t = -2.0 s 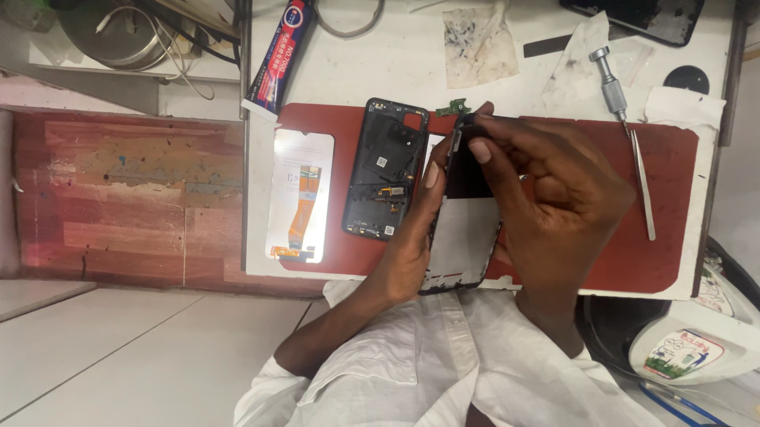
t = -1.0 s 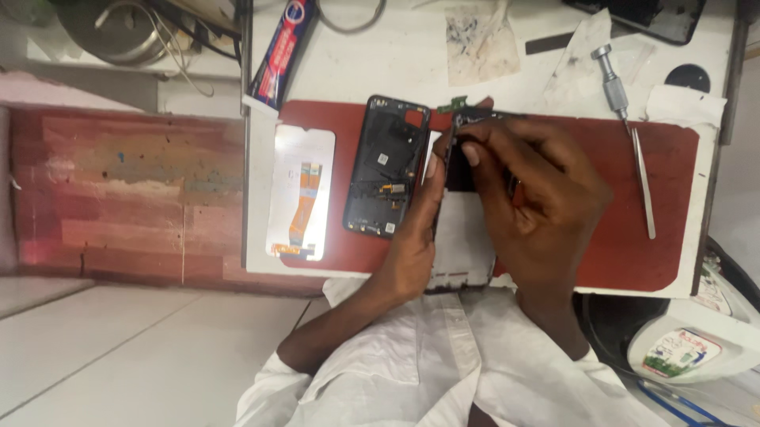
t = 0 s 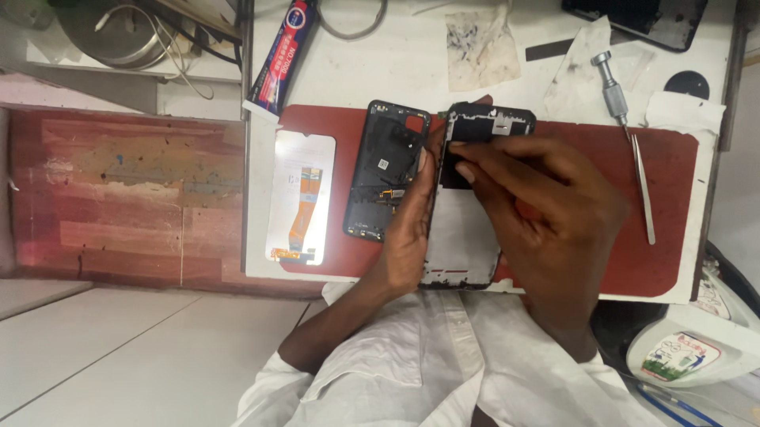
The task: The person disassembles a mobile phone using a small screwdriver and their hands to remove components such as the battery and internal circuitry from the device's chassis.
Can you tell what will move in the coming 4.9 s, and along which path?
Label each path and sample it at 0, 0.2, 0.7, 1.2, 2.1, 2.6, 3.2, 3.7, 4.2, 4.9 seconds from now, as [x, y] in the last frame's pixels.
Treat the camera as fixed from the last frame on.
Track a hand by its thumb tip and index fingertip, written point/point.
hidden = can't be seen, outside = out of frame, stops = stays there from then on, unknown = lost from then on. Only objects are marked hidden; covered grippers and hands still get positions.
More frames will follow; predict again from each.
phone mid-frame chassis, black and silver: [467, 198] [459, 194] [467, 198] [470, 190] [471, 190] [468, 189] [465, 192] [474, 186] [471, 182] [480, 196]
small black pry pick: hidden hidden hidden [447, 168] [448, 165] hidden hidden [476, 159] [475, 150] [475, 137]
left hand: [419, 178]/[442, 138] [429, 200]/[426, 148] [440, 212]/[439, 153] [441, 192]/[437, 138] [440, 205]/[438, 146] [436, 203]/[434, 148] [430, 191]/[427, 140] [433, 188]/[432, 134] [440, 195]/[434, 141] [456, 208]/[446, 148]
right hand: [470, 173]/[477, 146] [456, 179]/[461, 154] [469, 164]/[476, 139] [460, 177]/[473, 149] [459, 170]/[472, 154] [458, 186]/[461, 162] [469, 181]/[483, 157] [486, 173]/[502, 139] [463, 193]/[474, 163] [483, 153]/[500, 125]

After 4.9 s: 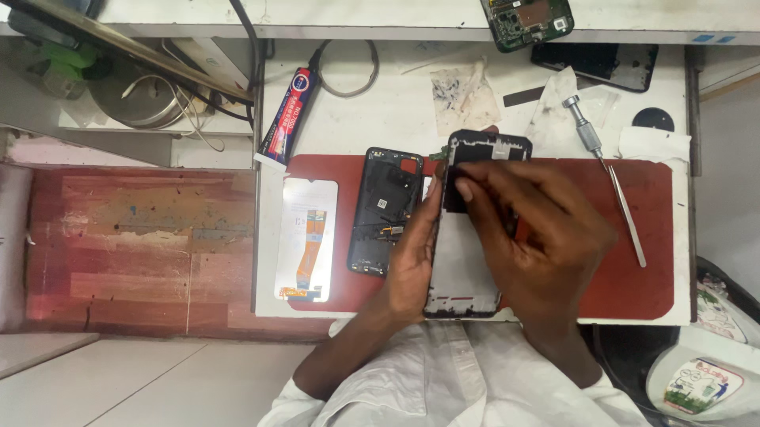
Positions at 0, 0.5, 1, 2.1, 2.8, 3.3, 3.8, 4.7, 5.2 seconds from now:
small black pry pick: [455, 174] [457, 177] hidden hidden hidden hidden hidden [475, 178] [470, 160]
left hand: [449, 237]/[437, 181] [445, 231]/[445, 179] [441, 224]/[440, 171] [435, 219]/[429, 165] [444, 229]/[428, 170] [443, 223]/[433, 167] [425, 217]/[429, 168] [443, 221]/[438, 172] [450, 228]/[445, 174]
right hand: [464, 187]/[476, 163] [469, 181]/[480, 159] [468, 195]/[476, 174] [436, 229]/[439, 205] [448, 212]/[458, 189] [451, 216]/[460, 192] [445, 243]/[445, 223] [479, 190]/[496, 160] [477, 172]/[495, 144]

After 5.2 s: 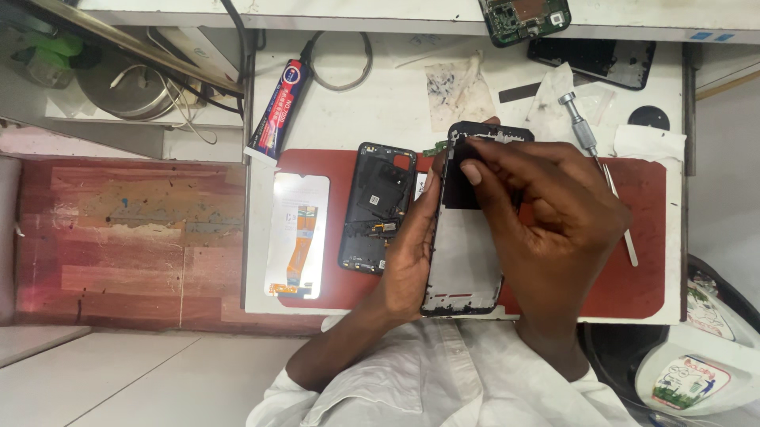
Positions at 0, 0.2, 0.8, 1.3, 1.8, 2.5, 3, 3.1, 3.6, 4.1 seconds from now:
phone mid-frame chassis, black and silver: [470, 221] [472, 221] [472, 231] [475, 235] [475, 236] [475, 243] stops
small black pry pick: [463, 154] [464, 151] [451, 175] [465, 166] [468, 168] [473, 169] [458, 187] [466, 187] [458, 184] [472, 173]
left hand: [443, 223]/[437, 169] [444, 226]/[439, 171] [455, 246]/[443, 188] [452, 244]/[446, 187] [469, 263]/[450, 200] [457, 251]/[458, 198] [461, 272]/[446, 210] [464, 271]/[450, 208] [472, 277]/[447, 207] [471, 260]/[458, 205]
right hand: [470, 166]/[488, 137] [472, 162]/[489, 143] [465, 182]/[479, 154] [474, 167]/[488, 143] [477, 173]/[493, 151] [483, 172]/[499, 154] [477, 196]/[484, 166] [472, 189]/[484, 164] [471, 186]/[478, 162] [486, 176]/[499, 155]

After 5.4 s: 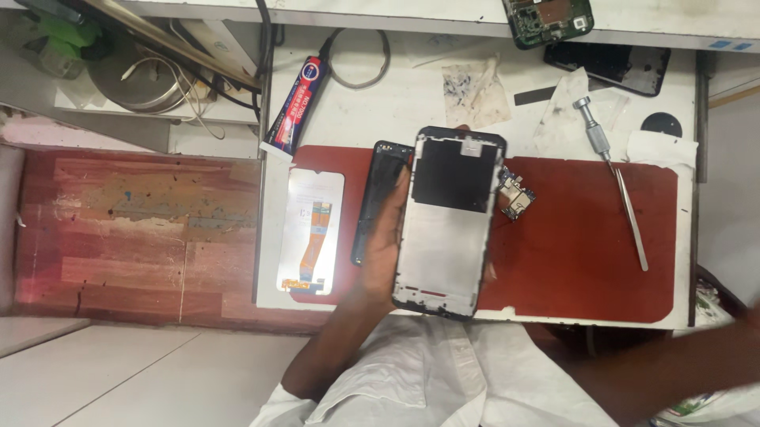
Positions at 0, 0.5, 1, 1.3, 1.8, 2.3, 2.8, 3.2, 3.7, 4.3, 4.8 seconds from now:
phone mid-frame chassis, black and silver: [449, 222] [438, 217] [438, 222] [444, 232] [454, 232] [459, 239] [457, 242] [450, 247] [458, 248] [454, 250] [461, 248]
small black pry pick: hidden hidden hidden hidden [485, 178] [457, 172] [459, 168] [446, 181] [473, 171] [449, 195] [461, 183]
left hand: [404, 185]/[460, 179] [383, 181]/[445, 173] [385, 194]/[407, 168] [397, 212]/[410, 181] [422, 214]/[434, 174] [429, 195]/[461, 145] [423, 202]/[449, 159] [423, 204]/[456, 160] [469, 258]/[447, 186] [430, 198]/[475, 163] [431, 227]/[452, 187]

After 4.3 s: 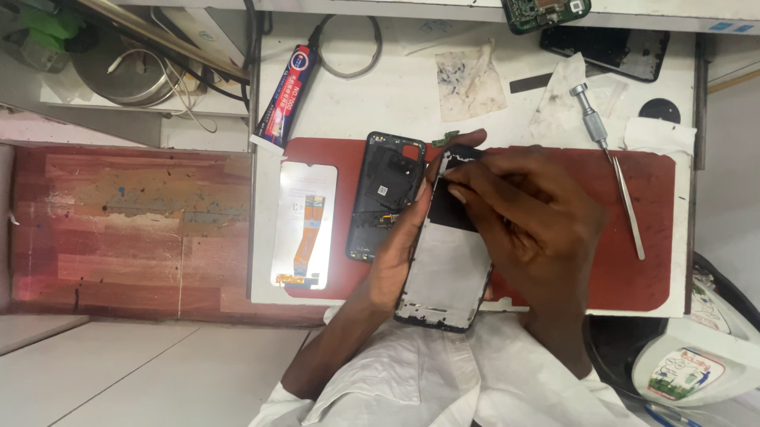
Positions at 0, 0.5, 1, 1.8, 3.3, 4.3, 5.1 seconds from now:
phone mid-frame chassis, black and silver: [451, 238] [459, 236] [452, 231] [457, 218] [449, 189] [450, 182] [449, 175]
small black pry pick: [446, 181] [458, 169] [433, 207] hidden hidden hidden hidden
left hand: [426, 184]/[473, 148] [428, 215]/[449, 174] [446, 245]/[426, 178] [429, 193]/[445, 147] [397, 148]/[436, 112] [396, 131]/[437, 97] [399, 126]/[448, 95]
right hand: [466, 185]/[470, 163] [468, 176]/[481, 151] [448, 212]/[454, 186] [450, 208]/[455, 183] [430, 234]/[427, 210] [431, 263]/[421, 238] [430, 250]/[422, 232]

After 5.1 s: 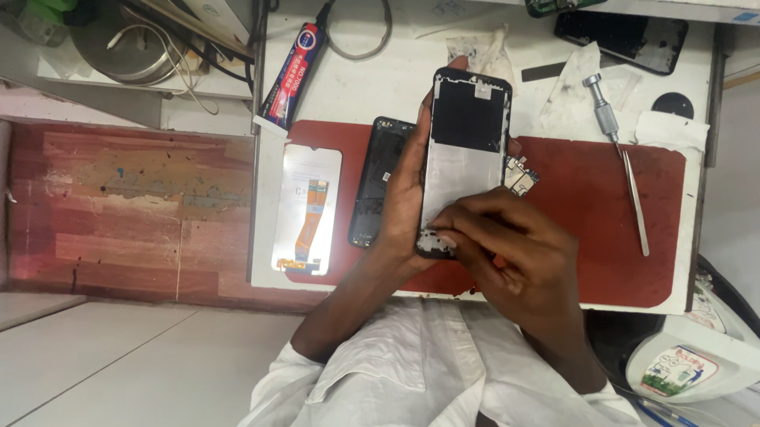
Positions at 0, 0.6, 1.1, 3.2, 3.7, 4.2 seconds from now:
phone mid-frame chassis, black and silver: [465, 164] [443, 152] [439, 146] [452, 161] [469, 173] [468, 193]
small black pry pick: hidden hidden hidden hidden [573, 135] [474, 124]
left hand: [417, 111]/[469, 80] [391, 114]/[415, 62] [385, 110]/[402, 53] [401, 115]/[481, 120] [420, 130]/[503, 140] [439, 194]/[451, 144]
right hand: [443, 239]/[437, 220] [429, 241]/[435, 219] [443, 235]/[452, 213] unknown

